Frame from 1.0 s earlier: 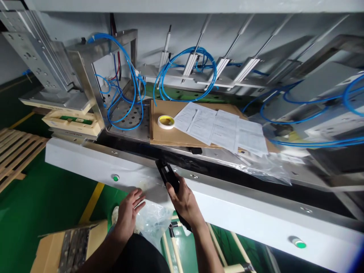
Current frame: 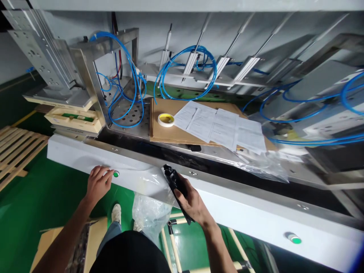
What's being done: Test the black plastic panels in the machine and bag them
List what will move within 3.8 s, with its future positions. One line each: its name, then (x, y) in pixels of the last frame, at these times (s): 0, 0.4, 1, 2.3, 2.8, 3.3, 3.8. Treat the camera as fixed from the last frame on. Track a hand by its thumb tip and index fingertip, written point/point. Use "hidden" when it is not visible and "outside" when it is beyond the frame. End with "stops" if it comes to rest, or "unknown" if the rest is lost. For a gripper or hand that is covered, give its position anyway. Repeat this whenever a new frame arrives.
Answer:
black plastic panel: (178, 191) (195, 193) (122, 167) (75, 109) (79, 112) (75, 113) (75, 113)
left hand: (111, 173)/(115, 172) (118, 176)/(120, 174) (111, 185)/(111, 168) (80, 170)/(85, 164) (70, 115)/(71, 110) (96, 180)/(98, 172) (114, 186)/(113, 177)
right hand: (175, 187)/(175, 172) (194, 183)/(184, 178) (127, 172)/(139, 150) (82, 109)/(90, 109) (89, 123)/(94, 114) (122, 171)/(123, 161) (151, 182)/(163, 167)

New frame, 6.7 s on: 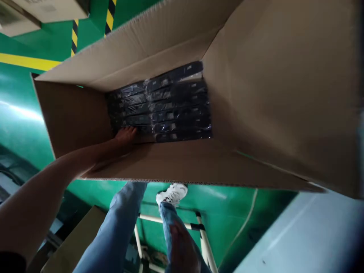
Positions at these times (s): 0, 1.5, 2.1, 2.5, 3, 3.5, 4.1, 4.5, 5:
black plastic panel: hidden (135, 129) outside outside outside outside outside outside outside
clear plastic bag: hidden (135, 129) outside outside outside outside outside outside outside
left hand: (134, 140)/(135, 134) (133, 134)/(134, 129) outside outside outside outside outside outside outside

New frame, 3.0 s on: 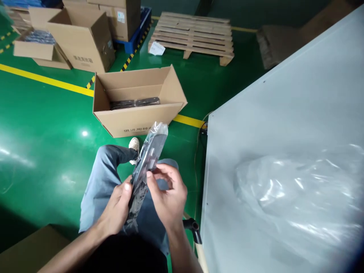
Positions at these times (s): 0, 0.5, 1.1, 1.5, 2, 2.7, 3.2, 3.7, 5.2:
black plastic panel: (144, 174) (147, 164) (138, 162) (128, 157) (121, 148) (138, 176) (138, 197) (142, 192) (118, 170)
clear plastic bag: (145, 173) (148, 162) (141, 161) (132, 157) (125, 147) (140, 178) (144, 202) (148, 195) (129, 175)
left hand: (131, 179)/(145, 175) (132, 184)/(142, 176) (128, 170)/(139, 170) (129, 166)/(129, 166) (124, 160)/(121, 164) (136, 182)/(137, 185) (135, 192)/(142, 200) (150, 192)/(147, 181) (122, 155)/(124, 165)
right hand: (150, 171)/(154, 164) (151, 172)/(150, 171) (148, 169)/(155, 165) (139, 180)/(140, 182) (132, 188)/(133, 186) (152, 166)/(159, 155) (172, 163)/(172, 167) (177, 171)/(173, 176) (147, 184)/(148, 181)

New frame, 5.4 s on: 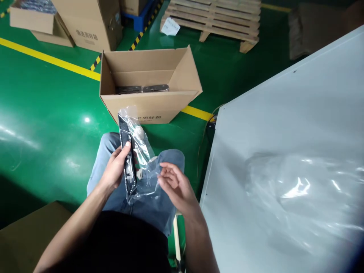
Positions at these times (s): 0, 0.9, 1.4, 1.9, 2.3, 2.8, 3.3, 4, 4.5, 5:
black plastic panel: (127, 157) (132, 174) (124, 197) (131, 195) (127, 200) (140, 173) (149, 157) (132, 142) (128, 138) (129, 129)
clear plastic bag: (139, 161) (138, 173) (136, 201) (143, 200) (145, 201) (158, 192) (154, 158) (144, 143) (133, 139) (137, 131)
left hand: (131, 140)/(133, 151) (137, 152)/(135, 152) (138, 168)/(140, 177) (146, 173)/(147, 169) (132, 173)/(143, 179) (143, 185)/(145, 178) (140, 179)/(137, 169) (142, 149)/(137, 143) (140, 138)/(134, 141) (134, 125)/(127, 121)
right hand: (156, 177)/(157, 166) (159, 169)/(165, 152) (161, 170)/(158, 165) (163, 165)/(170, 145) (180, 154)/(177, 157) (205, 155)/(202, 161) (179, 151)/(177, 141) (182, 141)/(188, 126) (137, 171)/(132, 172) (135, 186)/(128, 185)

